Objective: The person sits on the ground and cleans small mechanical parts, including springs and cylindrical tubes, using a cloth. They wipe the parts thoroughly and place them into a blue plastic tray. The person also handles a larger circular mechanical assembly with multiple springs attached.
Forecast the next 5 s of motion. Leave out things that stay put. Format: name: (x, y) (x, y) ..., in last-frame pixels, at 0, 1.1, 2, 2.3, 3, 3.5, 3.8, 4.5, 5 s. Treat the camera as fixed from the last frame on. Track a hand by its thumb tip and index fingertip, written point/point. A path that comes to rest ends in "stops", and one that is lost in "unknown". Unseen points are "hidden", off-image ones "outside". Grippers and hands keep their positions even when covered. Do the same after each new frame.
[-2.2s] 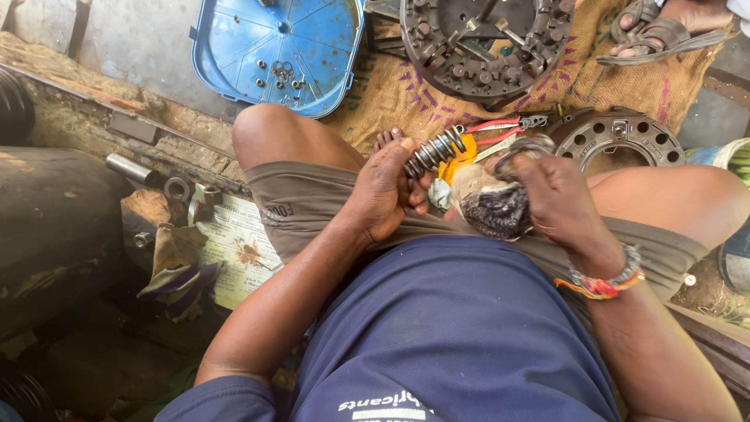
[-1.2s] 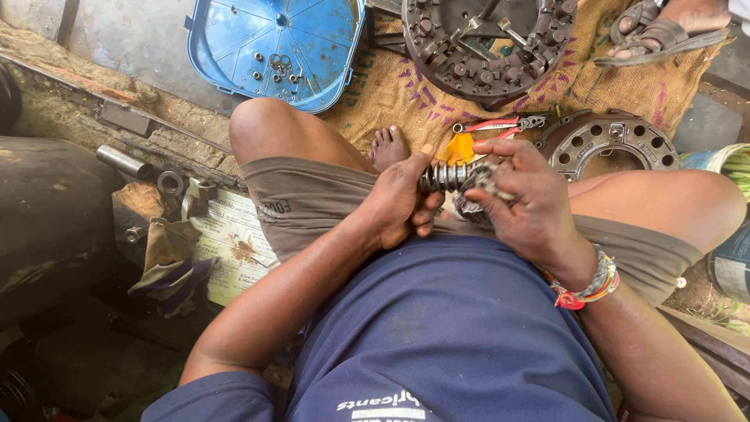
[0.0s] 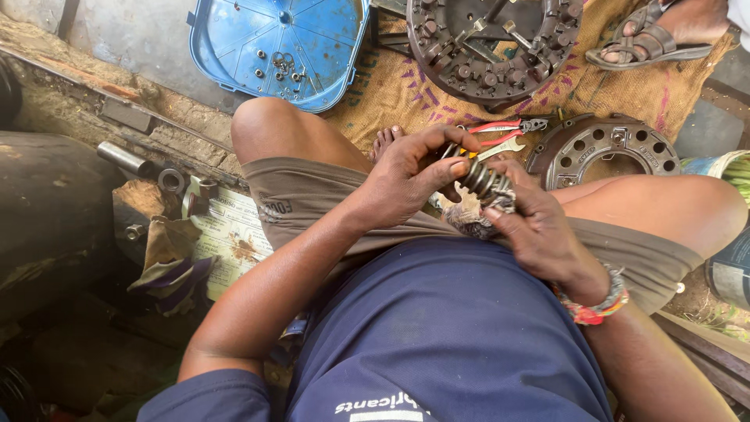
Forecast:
steel coil spring: (477, 176) (467, 206) (468, 162) (463, 157) (459, 131) (452, 131) (460, 138) (383, 79) (445, 146)
dirty grey-white cleaning cloth: (478, 211) (526, 166) (464, 196) (459, 193) (442, 196) (445, 199) (446, 200) (475, 200) (481, 188)
left hand: (462, 164)/(473, 150) (495, 178)/(488, 171) (453, 101)/(457, 107) (479, 92)/(472, 98) (463, 119)/(448, 108) (462, 118)/(455, 113) (463, 129)/(460, 106) (377, 67)/(384, 62) (447, 164)/(459, 123)
right hand: (483, 213)/(472, 189) (515, 183)/(529, 148) (485, 205)/(469, 170) (445, 204)/(450, 197) (456, 172)/(472, 173) (458, 173)/(470, 170) (455, 183)/(465, 182) (500, 188)/(478, 174) (496, 199)/(488, 165)

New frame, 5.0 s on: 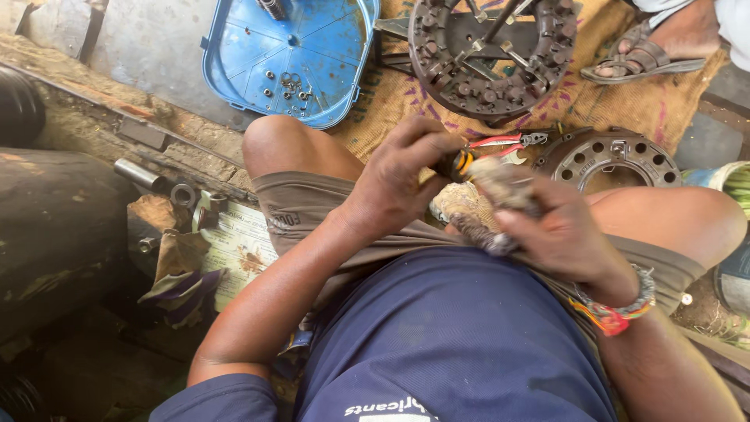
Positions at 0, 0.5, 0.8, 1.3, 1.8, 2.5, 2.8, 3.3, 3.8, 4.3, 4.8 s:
steel coil spring: (451, 164) (464, 192) (483, 181) (475, 195) (482, 189) (452, 170) (456, 182) (486, 205) (487, 204) (467, 177) (479, 189)
dirty grey-white cleaning cloth: (486, 205) (476, 224) (500, 224) (483, 221) (495, 220) (507, 197) (470, 196) (475, 177) (498, 213) (479, 173) (479, 192)
left hand: (453, 181)/(466, 142) (465, 158)/(469, 161) (479, 204)/(475, 162) (454, 168)/(459, 192) (467, 188)/(462, 180) (429, 157)/(431, 181) (450, 163)/(442, 177) (470, 223)/(478, 195) (483, 218)/(492, 188) (496, 189)/(469, 152) (481, 214)/(485, 172)
right hand: (502, 216)/(494, 182) (467, 219)/(475, 215) (504, 192)/(492, 188) (493, 218)/(488, 211) (495, 207)/(497, 203) (509, 195)/(511, 180) (477, 220)/(481, 173) (469, 237)/(473, 197) (467, 228)/(467, 191) (472, 206)/(490, 183) (462, 233)/(470, 207)

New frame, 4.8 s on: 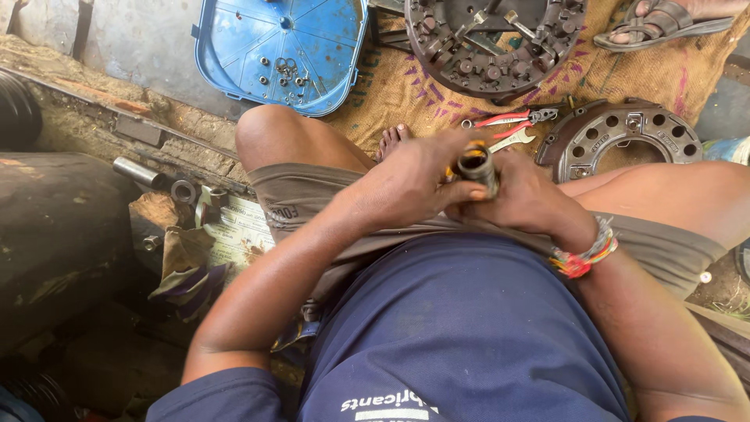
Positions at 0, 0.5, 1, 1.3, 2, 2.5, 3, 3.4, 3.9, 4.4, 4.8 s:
steel coil spring: (477, 169) (474, 173) (481, 171) (443, 140) (473, 143) (469, 151) (459, 143) (460, 141) (454, 149) stops
dirty grey-white cleaning cloth: (477, 171) (478, 196) (499, 184) (475, 155) (514, 149) (496, 165) (480, 150) (478, 136) (471, 139) (467, 144) (469, 138)
left hand: (480, 195)/(483, 151) (471, 183)/(493, 147) (473, 190)/(483, 154) (455, 159)/(447, 134) (476, 170)/(472, 106) (466, 177)/(473, 101) (464, 167)/(460, 105) (468, 177)/(454, 100) (469, 184)/(455, 116) stops
right hand: (461, 214)/(468, 188) (461, 224)/(453, 186) (506, 141)/(505, 146) (488, 165)/(491, 137) (503, 137)/(507, 129) (493, 159)/(489, 148) (475, 150)/(475, 137) (476, 140)/(475, 128) (475, 145)/(469, 137) (468, 153)/(464, 143) (470, 145)/(467, 137)

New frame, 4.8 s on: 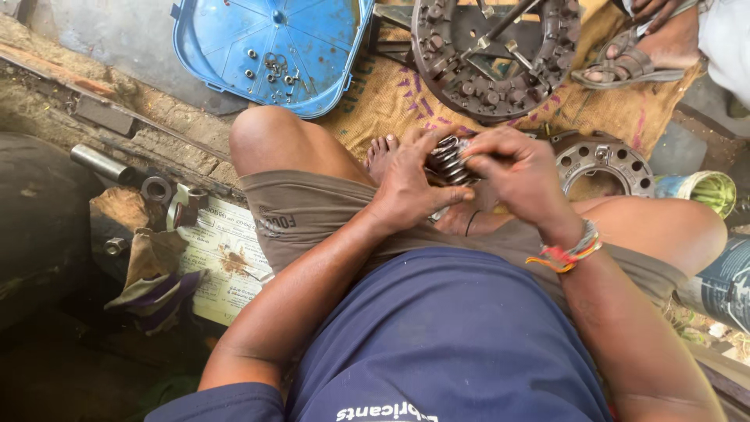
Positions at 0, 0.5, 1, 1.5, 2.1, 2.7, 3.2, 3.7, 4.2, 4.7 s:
steel coil spring: (451, 161) (466, 169) (466, 167) (463, 161) (449, 160) (448, 167) (454, 167) (458, 155) (445, 158) (444, 160)
dirty grey-white cleaning cloth: (469, 152) (481, 155) (478, 147) (475, 147) (461, 158) (456, 174) (467, 160) (474, 174) (459, 156) (457, 156)
left hand: (465, 197)/(453, 126) (467, 190)/(470, 127) (454, 173)/(465, 139) (448, 163)/(456, 136) (445, 155)/(445, 139) (447, 143)/(440, 150) (448, 146)/(441, 150) (441, 141)/(438, 144) (440, 137)/(428, 142) (447, 151)/(451, 141)
right hand: (469, 159)/(467, 151) (489, 156)/(482, 151) (485, 156)/(479, 150) (481, 152)/(473, 145) (470, 172)/(464, 162) (463, 180)/(454, 170) (470, 167)/(465, 155) (493, 142)/(487, 133) (466, 180)/(459, 171) (462, 184)/(455, 176)

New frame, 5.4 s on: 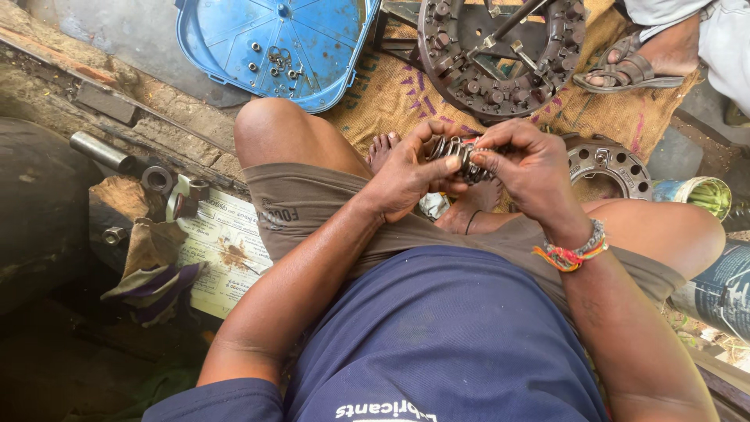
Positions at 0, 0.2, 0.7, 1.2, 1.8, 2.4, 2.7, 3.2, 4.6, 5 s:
steel coil spring: (461, 159) (448, 153) (477, 123) (465, 64) (450, 77) (456, 67) (457, 78) (474, 67) (457, 65) (444, 99)
dirty grey-white cleaning cloth: (478, 161) (466, 157) (511, 125) (483, 85) (479, 83) (483, 73) (480, 86) (511, 67) (478, 100) (478, 104)
left hand: (453, 155)/(451, 132) (454, 146)/(458, 134) (474, 126)/(473, 109) (477, 61)/(479, 53) (462, 58)/(463, 65) (456, 53)/(461, 48) (450, 49)/(462, 55) (465, 62)/(472, 56) (433, 40)/(463, 47) (441, 45)/(458, 72)
right hand: (476, 157)/(480, 148) (466, 186)/(467, 172) (500, 145)/(517, 131) (489, 95)/(494, 80) (473, 94)/(478, 80) (481, 80)/(489, 65) (487, 82)/(486, 77) (526, 46)/(538, 33) (482, 71)/(488, 63) (454, 110)/(466, 66)

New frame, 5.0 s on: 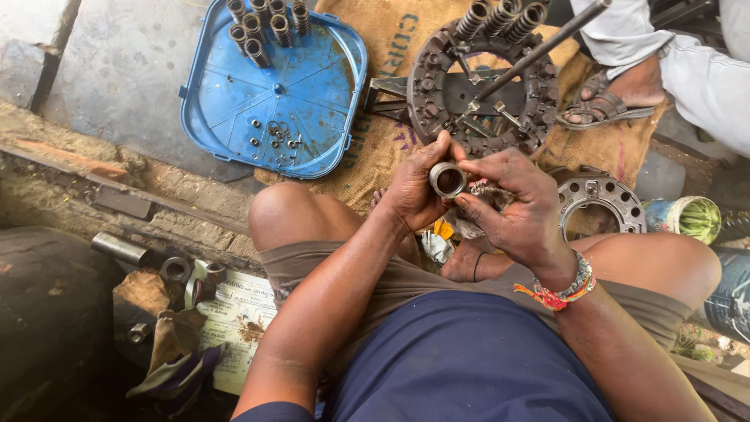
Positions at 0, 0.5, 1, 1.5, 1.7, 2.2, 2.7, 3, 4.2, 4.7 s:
steel coil spring: (448, 181) (444, 186) (451, 186) (516, 146) (517, 148) (512, 149) (566, 95) (559, 70) (541, 77) (538, 75)
dirty grey-white cleaning cloth: (483, 197) (481, 201) (474, 202) (486, 207) (482, 211) (481, 230) (473, 258) (472, 261) (472, 256) (470, 251)
left hand: (438, 133)/(458, 156) (446, 137)/(463, 164) (447, 137)/(462, 162) (474, 171)/(482, 169) (477, 184)/(482, 178) (477, 225)/(484, 231) (480, 266)/(499, 267) (472, 267)/(474, 266) (479, 258)/(474, 263) (482, 257)/(490, 263)
right hand: (460, 201)/(467, 166) (449, 209)/(456, 171) (440, 204)/(456, 165) (546, 138)/(510, 138) (541, 141)/(502, 142) (541, 143)/(520, 144) (579, 97)/(577, 96) (567, 72)/(570, 69) (547, 72)/(561, 78) (546, 91)/(576, 59)

